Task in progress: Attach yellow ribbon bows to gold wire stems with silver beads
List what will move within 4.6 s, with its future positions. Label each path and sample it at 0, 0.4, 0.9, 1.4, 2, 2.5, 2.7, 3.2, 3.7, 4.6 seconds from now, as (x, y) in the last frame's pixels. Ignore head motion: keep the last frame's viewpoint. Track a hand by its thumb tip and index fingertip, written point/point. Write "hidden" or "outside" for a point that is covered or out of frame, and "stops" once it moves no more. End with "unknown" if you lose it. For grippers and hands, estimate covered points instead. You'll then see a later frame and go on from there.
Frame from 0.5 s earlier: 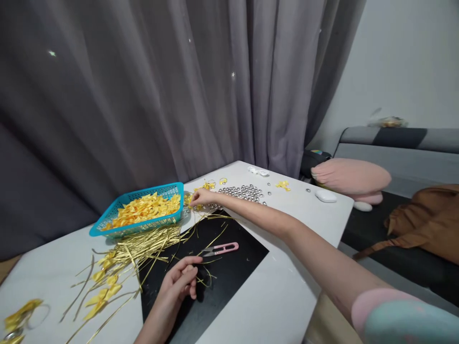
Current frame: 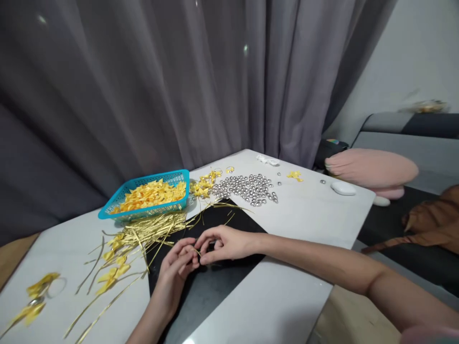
thin gold wire strand: (198, 252) (198, 251) (203, 239) (214, 229) (218, 225) (215, 229) (214, 232) stops
left hand: (196, 248)/(195, 240) (193, 248)/(191, 239) (189, 247)/(193, 244) (191, 255)/(194, 263) (221, 224)/(221, 219) (214, 229)/(215, 233) (212, 231)/(213, 231) (211, 231)/(210, 229) (216, 232)/(213, 235) (213, 230)/(209, 236)
right hand: (199, 263)/(196, 252) (201, 256)/(197, 244) (206, 228)/(209, 230) (225, 198)/(226, 200) (217, 222)/(216, 225) (215, 225)/(217, 227) (216, 227)/(214, 231) (216, 232)/(214, 234) (214, 229)/(214, 231) (209, 232)/(211, 233)

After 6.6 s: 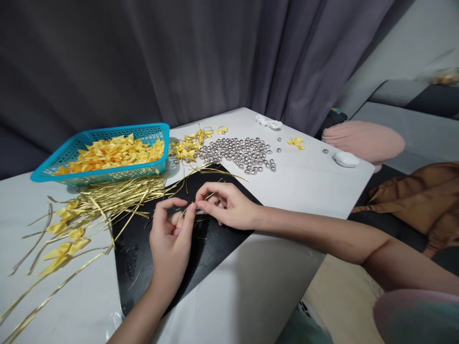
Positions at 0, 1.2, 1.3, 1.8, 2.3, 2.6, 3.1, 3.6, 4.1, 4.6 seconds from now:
right hand: (194, 207)/(200, 206) (198, 201)/(201, 203) (198, 201)/(201, 201) (200, 203)/(198, 205) (202, 203)/(200, 208) (200, 204)/(199, 207) (204, 194)/(207, 198) (206, 191)/(208, 195) (203, 193)/(200, 192) (200, 200)/(201, 199)

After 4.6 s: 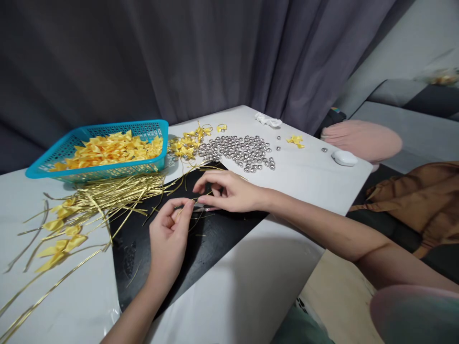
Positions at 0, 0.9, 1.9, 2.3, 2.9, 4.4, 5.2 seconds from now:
pink thread snips: (208, 206) hidden (211, 187) (195, 196) (191, 201) stops
left hand: (194, 201)/(192, 205) (200, 200)/(198, 202) (190, 198)/(187, 202) (187, 195)/(183, 201) (189, 196)/(185, 204) (191, 198)/(188, 203) (192, 197)/(189, 203)
right hand: (199, 198)/(200, 196) (202, 200)/(199, 202) (206, 194)/(212, 189) (192, 191)/(207, 209) (187, 200)/(202, 215) (190, 200)/(203, 216) (190, 197)/(204, 214)

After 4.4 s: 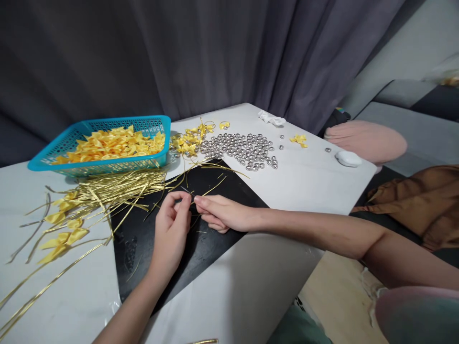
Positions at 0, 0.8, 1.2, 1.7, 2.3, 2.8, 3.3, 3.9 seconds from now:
pink thread snips: (192, 196) (192, 195) (192, 196) (191, 196) (192, 195) (192, 196) (218, 178) hidden
right hand: (192, 197)/(205, 213) (192, 193)/(205, 211) (191, 195)/(205, 212) (190, 196)/(204, 211) (190, 195)/(206, 210) (191, 194)/(205, 210) (212, 182)/(219, 175) (198, 198)/(200, 199)

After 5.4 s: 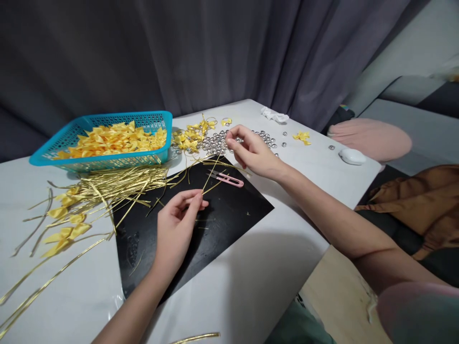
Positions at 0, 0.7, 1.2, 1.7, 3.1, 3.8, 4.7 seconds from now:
thin gold wire strand: (211, 176) (212, 192) (198, 197) (188, 198) stops
yellow ribbon bow: hidden hidden hidden hidden (195, 204) (197, 212) (204, 220)
left hand: (204, 193)/(203, 192) (206, 194)/(198, 193) (193, 207)/(195, 200) (168, 205)/(173, 214) (193, 203)/(197, 214) (195, 207)/(200, 213) (195, 217)/(197, 223)
right hand: (225, 141)/(228, 145) (239, 138)/(238, 142) (205, 201)/(205, 202) (194, 176)/(195, 179) (197, 195)/(195, 193) (196, 209)/(204, 209) (203, 212)/(205, 215)

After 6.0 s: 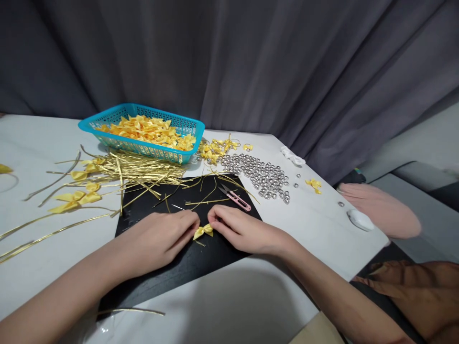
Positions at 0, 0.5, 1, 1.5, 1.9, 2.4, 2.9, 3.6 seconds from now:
yellow ribbon bow: (204, 230) (203, 230) (202, 211) (202, 210) (200, 222) (201, 230) (202, 226) (210, 217)
left hand: (195, 230)/(188, 240) (195, 229)/(189, 239) (196, 216)/(192, 223) (197, 216)/(193, 224) (198, 220)/(193, 230) (200, 223)/(194, 233) (202, 221)/(194, 223) (203, 218)/(201, 218)
right hand: (212, 222)/(214, 230) (208, 222)/(212, 227) (193, 223)/(199, 224) (194, 218)/(202, 223) (202, 222)/(203, 213) (203, 225)/(206, 227) (206, 223)/(208, 220) (197, 222)/(201, 228)

